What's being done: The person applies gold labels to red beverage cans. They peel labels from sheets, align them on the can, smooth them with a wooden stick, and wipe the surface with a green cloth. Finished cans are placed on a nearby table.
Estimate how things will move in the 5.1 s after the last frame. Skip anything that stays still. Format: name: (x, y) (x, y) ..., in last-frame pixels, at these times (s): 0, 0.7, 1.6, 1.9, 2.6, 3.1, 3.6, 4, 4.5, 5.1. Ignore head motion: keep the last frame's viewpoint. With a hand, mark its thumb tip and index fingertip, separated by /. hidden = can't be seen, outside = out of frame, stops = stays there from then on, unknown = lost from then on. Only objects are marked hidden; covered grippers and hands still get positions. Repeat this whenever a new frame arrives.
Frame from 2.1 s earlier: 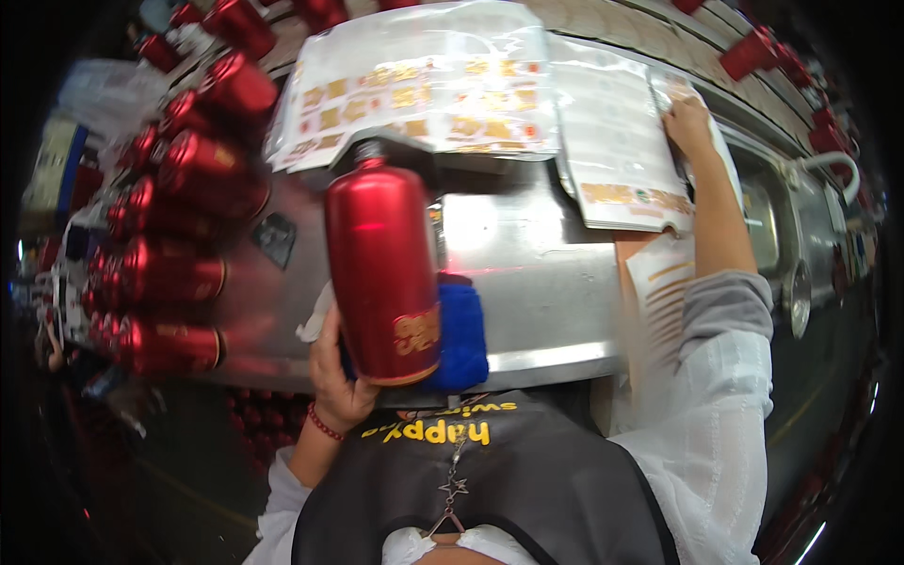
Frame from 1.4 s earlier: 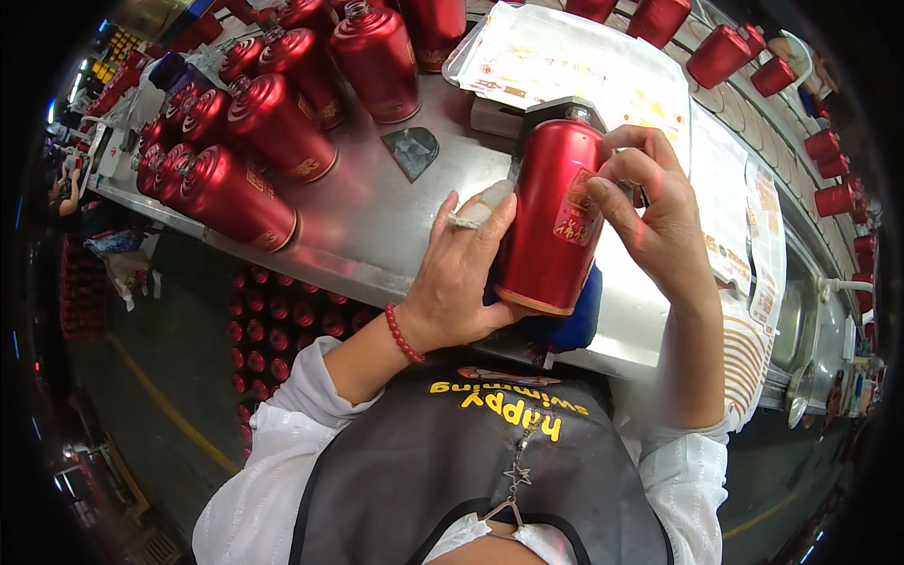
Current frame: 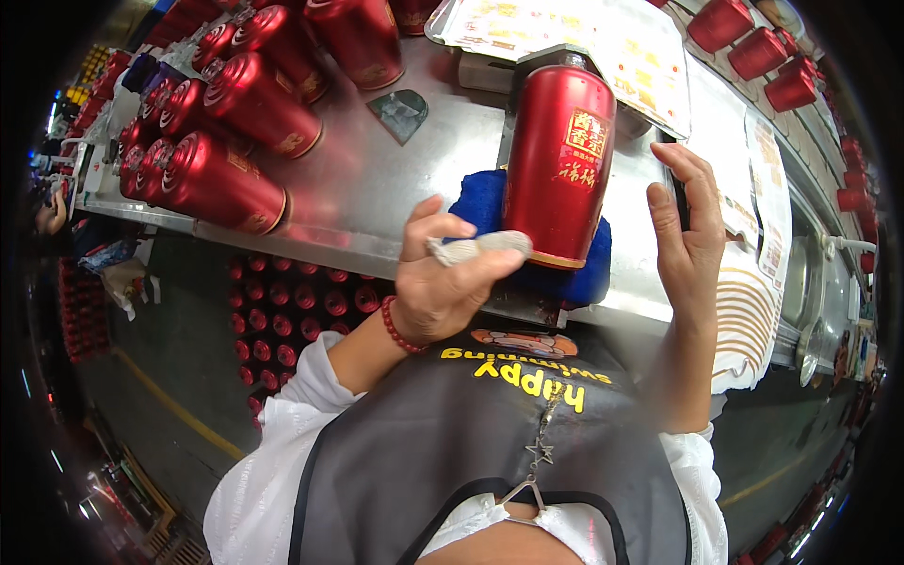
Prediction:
dark green scraper: hidden hidden hidden hidden hidden hidden hidden hidden (596, 228) (651, 159)
gold square-seal label: (583, 148) (576, 152) (569, 157) (569, 154) (568, 154) (565, 155) (566, 157) (571, 156) stops
left hand: (498, 266)/(520, 255) (571, 156)/(525, 78) (556, 146)/(522, 88) (554, 136)/(525, 85) (558, 124)/(529, 83) (554, 128)/(525, 82) (558, 128)/(527, 80) (568, 158)/(518, 82) (532, 285)/(496, 132) (543, 189)/(567, 99)
right hand: (646, 182)/(651, 144) (579, 213)/(580, 146) (579, 210)/(587, 142) (578, 208)/(589, 141) (577, 212)/(584, 145) (574, 211)/(579, 148) (577, 200)/(585, 134) (612, 163)/(621, 101) (583, 245)/(585, 211) (639, 135)/(645, 128)

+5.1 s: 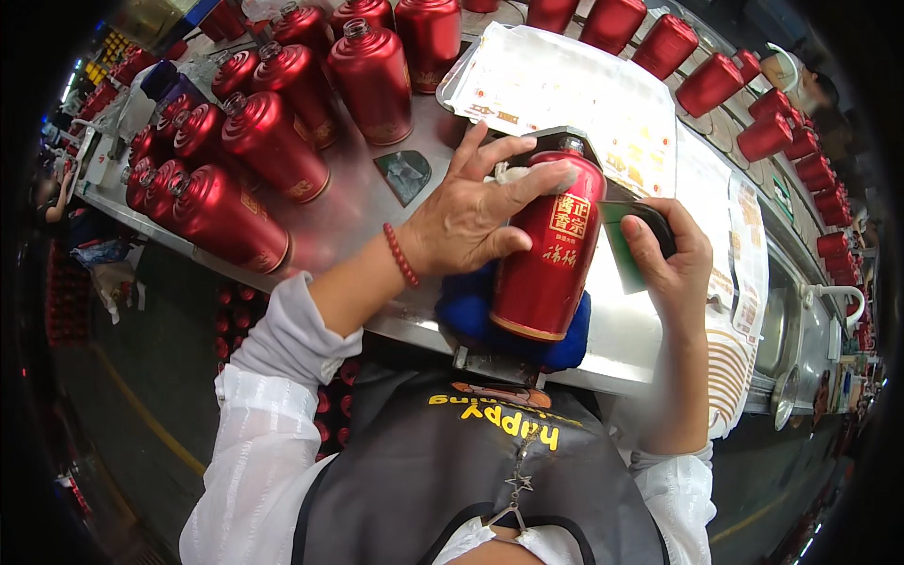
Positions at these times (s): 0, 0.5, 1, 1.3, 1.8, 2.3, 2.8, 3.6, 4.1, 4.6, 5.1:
red bottle: (549, 243) (552, 246) (568, 255) (357, 197) (331, 167) (357, 131) (349, 135) stops
red bottle: hidden hidden hidden hidden hidden hidden hidden (647, 41) (553, 264) (545, 240) (545, 242)
dark green scraper: (404, 174) (404, 174) (404, 174) (422, 175) (448, 177) (460, 184) (549, 218) (548, 222) hidden hidden hidden
dark green scraper: (634, 240) (635, 191) (649, 297) (614, 217) hidden hidden hidden hidden hidden hidden hidden
gold square-seal label: (566, 229) (569, 227) (603, 234) (382, 199) hidden hidden hidden (385, 140) stops
left hand: (535, 268)/(565, 183) (552, 206)/(572, 161) (589, 151)/(586, 169) (281, 124)/(307, 113) (309, 115)/(293, 105) (348, 80)/(326, 81) (456, 158)/(435, 108) (497, 251)/(493, 227) (566, 181)/(604, 188) (558, 176)/(561, 175) (527, 178)/(537, 169)
right hand: (626, 219)/(632, 210) (610, 211)/(619, 194) (642, 290)/(653, 271) (610, 210)/(586, 177) (465, 192)/(451, 173) (465, 207)/(464, 159) (569, 231)/(583, 212) (661, 14)/(670, 16) (645, 141)/(599, 150) (663, 178)/(648, 160) (660, 133)/(672, 145)

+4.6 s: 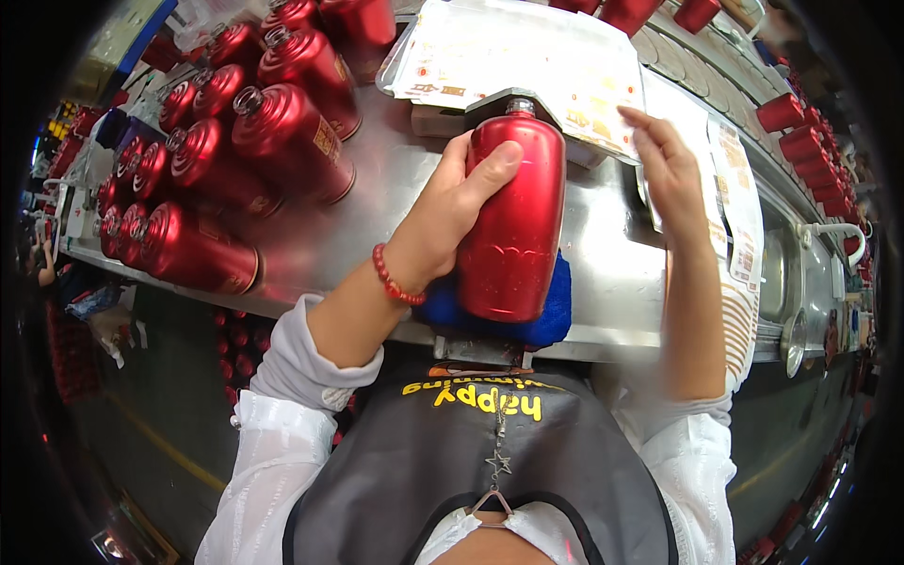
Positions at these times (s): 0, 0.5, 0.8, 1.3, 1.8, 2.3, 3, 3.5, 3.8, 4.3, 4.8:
gold two-character label: hidden hidden (653, 81) (695, 142) (635, 157) (535, 194) (529, 199) (529, 199) (527, 199) (526, 203) (525, 206)
left hand: (512, 145)/(521, 143) (479, 152)/(496, 140) (471, 155)/(489, 139) (480, 236)/(455, 154) (513, 325)/(463, 191) (512, 329)/(461, 181) (504, 214)/(468, 144) (512, 213)/(471, 140) (519, 217)/(476, 147) (496, 185)/(473, 139) (514, 149)/(493, 122)
right hand: (636, 130)/(617, 114) (631, 85)/(645, 96) (666, 68)/(673, 74) (702, 131)/(707, 133) (665, 142)/(672, 138) (552, 161)/(562, 152) (535, 157)/(555, 152) (536, 155)/(554, 151) (538, 155)/(555, 149) (567, 176)/(579, 130) (538, 193)/(566, 144)

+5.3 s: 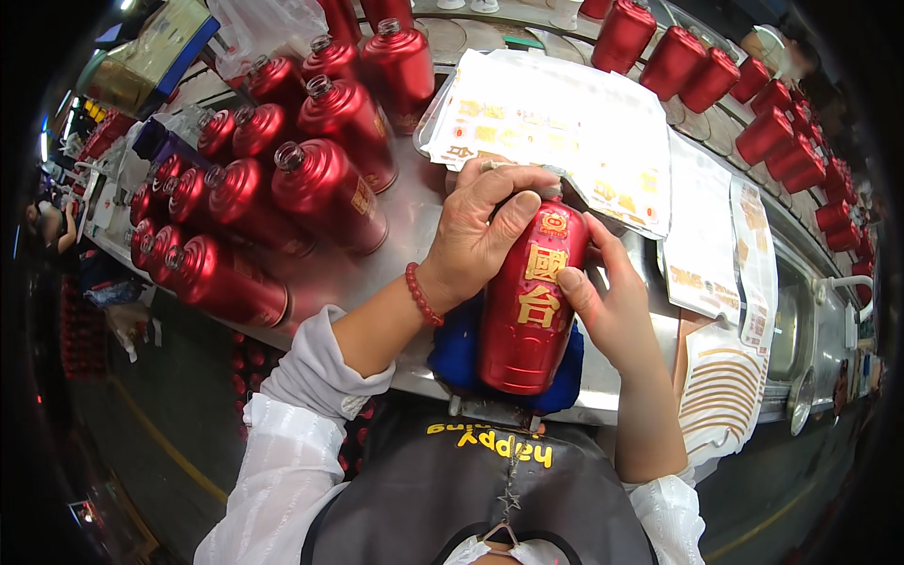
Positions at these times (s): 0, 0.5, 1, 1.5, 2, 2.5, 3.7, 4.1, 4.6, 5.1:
dark green scraper: hidden hidden (581, 208) (619, 224) (591, 265) (520, 313) hidden hidden hidden hidden
gold two-character label: (542, 281) (543, 287) (541, 297) (543, 290) (544, 280) (557, 259) (526, 281) (515, 267) (519, 267) (517, 280)
gold patterned label strip: hidden hidden hidden hidden hidden hidden hidden (686, 273) (734, 266) (694, 213)
left hand: (539, 204)/(552, 192) (540, 240)/(549, 218) (537, 315)/(553, 280) (547, 279)/(566, 247) (511, 328)/(518, 265) (529, 377)/(491, 275) (529, 346)/(551, 276) (508, 371)/(530, 307) (513, 367)/(533, 304) (505, 376)/(531, 321)
right hand: (556, 274)/(585, 221) (581, 266)/(604, 212) (549, 188)/(548, 175) (614, 193)/(611, 184) (586, 237)/(596, 227) (542, 329)/(528, 313) (702, 309)/(695, 290) (730, 292)/(736, 309) (755, 257)/(764, 256) (727, 214)/(731, 216)

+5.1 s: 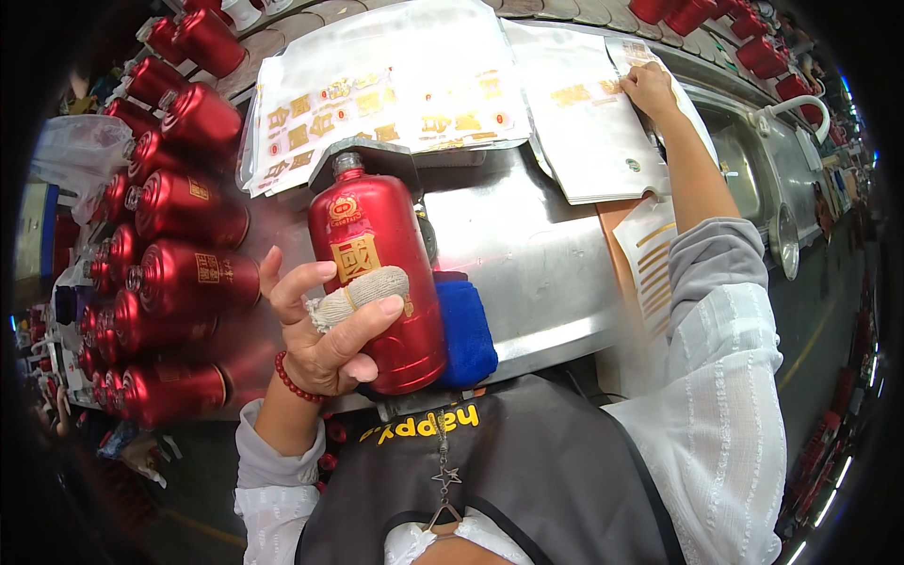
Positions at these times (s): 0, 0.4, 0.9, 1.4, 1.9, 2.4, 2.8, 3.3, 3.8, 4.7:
gold two-character label: (362, 271) (358, 262) (357, 257) (357, 266) (359, 296) (359, 301) (358, 306) (361, 304) (362, 297) (355, 266)
gold patterned label strip: (586, 93) (609, 101) (621, 141) (621, 141) (621, 141) (621, 141) (621, 141) hidden hidden hidden
white backing sheet: (579, 113) (579, 113) (579, 113) (579, 113) (585, 123) (587, 124) (583, 122) (580, 118) (587, 133) (648, 96)
left hand: (380, 379)/(395, 305) (375, 374)/(389, 295) (363, 372)/(357, 288) (352, 379)/(314, 293) (347, 383)/(310, 313) (343, 380)/(314, 317) (345, 379)/(311, 317) (349, 378)/(318, 318) (346, 373)/(313, 309) (336, 349)/(309, 289)
right hand: (621, 80)/(626, 80) (650, 95)/(656, 104) (692, 162)/(690, 145) (590, 192)/(597, 168) (615, 55)/(612, 50) (606, 51)/(608, 53) (580, 40)/(564, 24) (530, 36)/(512, 21) (612, 117)/(613, 109) (696, 98)/(687, 88)

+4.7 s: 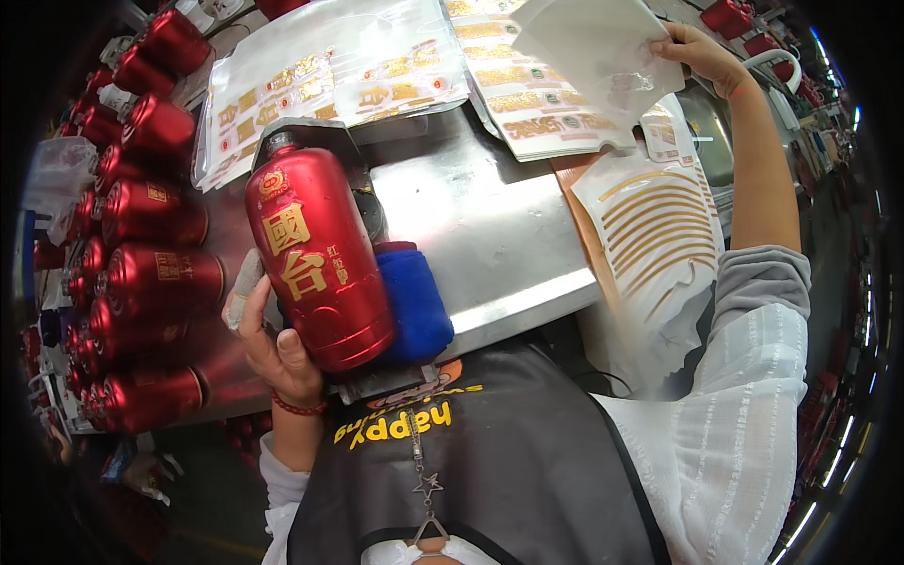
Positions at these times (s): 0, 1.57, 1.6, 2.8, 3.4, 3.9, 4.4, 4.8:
gold two-character label: (295, 249) (296, 271) (297, 270) (302, 270) (292, 261) stops
narrow label sheet: (664, 138) (620, 72) (619, 73) (629, 76) stops
gold patterned label strip: (501, 12) (501, 12) (501, 12) (541, 12) (568, 14) (199, 329) (338, 324) (336, 318)
left hand: (287, 336)/(260, 279) (278, 362)/(263, 298) (279, 362)/(263, 299) (288, 351)/(258, 294) (267, 324)/(255, 267) (283, 247)/(306, 197) (297, 314)/(301, 325) (292, 308)/(301, 318)
right hand: (652, 52)/(643, 44) (643, 71)/(637, 67) (625, 60)/(619, 52) (578, 6)/(586, 11) outside (268, 107)/(324, 29) (425, 261)/(457, 256) (416, 259)/(449, 256)

